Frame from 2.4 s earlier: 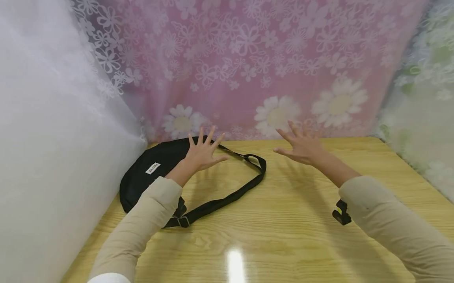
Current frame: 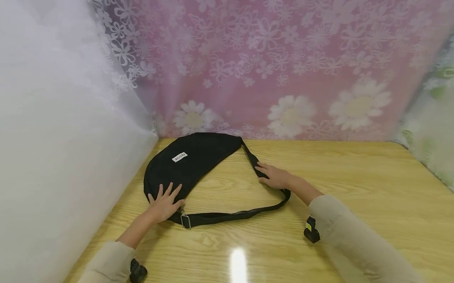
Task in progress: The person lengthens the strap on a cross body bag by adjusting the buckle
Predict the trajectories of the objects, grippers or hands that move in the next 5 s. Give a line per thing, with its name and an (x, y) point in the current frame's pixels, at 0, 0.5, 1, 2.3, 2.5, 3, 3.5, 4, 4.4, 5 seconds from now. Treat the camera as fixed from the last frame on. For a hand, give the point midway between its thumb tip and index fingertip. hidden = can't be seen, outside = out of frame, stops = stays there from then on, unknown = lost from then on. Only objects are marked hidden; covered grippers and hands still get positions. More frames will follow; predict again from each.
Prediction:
black cross body bag: (187, 163) (197, 160) (208, 158) (224, 160) (225, 159) (228, 159) (236, 159) (244, 159) (249, 159) (256, 159)
left hand: (188, 191) (192, 189) (195, 186) (198, 181) stops
right hand: (261, 172) (272, 183) (273, 178) (288, 170) (286, 168) unknown

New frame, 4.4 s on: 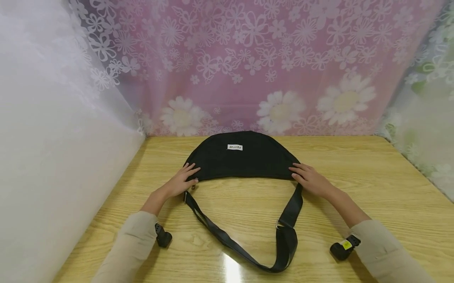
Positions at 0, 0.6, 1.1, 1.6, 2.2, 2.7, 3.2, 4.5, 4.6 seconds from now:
black cross body bag: (239, 157) (246, 157) (251, 157) (255, 156) stops

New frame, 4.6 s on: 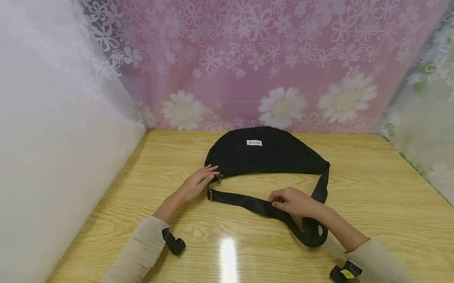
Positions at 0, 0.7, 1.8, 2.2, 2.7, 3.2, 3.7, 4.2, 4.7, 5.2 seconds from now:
left hand: (222, 175) (224, 190) (226, 171) (228, 175) (230, 183) stops
right hand: (274, 204) (279, 186) (231, 180) (231, 182) (232, 183) (231, 183) (237, 177) stops

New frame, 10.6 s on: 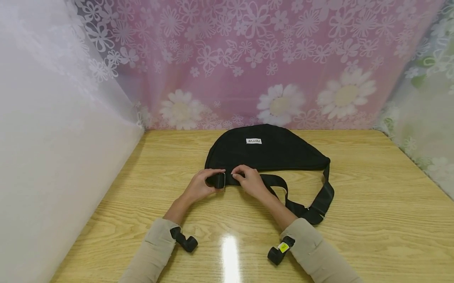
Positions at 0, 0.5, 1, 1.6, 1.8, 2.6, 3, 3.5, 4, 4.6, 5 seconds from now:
right hand: (237, 174) (235, 174) (234, 175) (227, 180) (228, 180) (230, 180) (231, 180) (235, 181) (235, 182) (238, 180) (242, 179)

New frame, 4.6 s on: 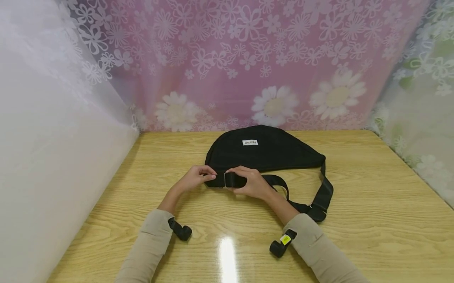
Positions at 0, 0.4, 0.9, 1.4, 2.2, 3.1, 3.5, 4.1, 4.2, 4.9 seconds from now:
left hand: (220, 176) (219, 176) (218, 176) (219, 176) (216, 176) (219, 175) (238, 178) (246, 179) stops
right hand: (233, 181) (237, 180) (238, 180) (239, 181) (244, 180) (247, 180) (247, 179) (248, 178) (248, 178) (254, 174)

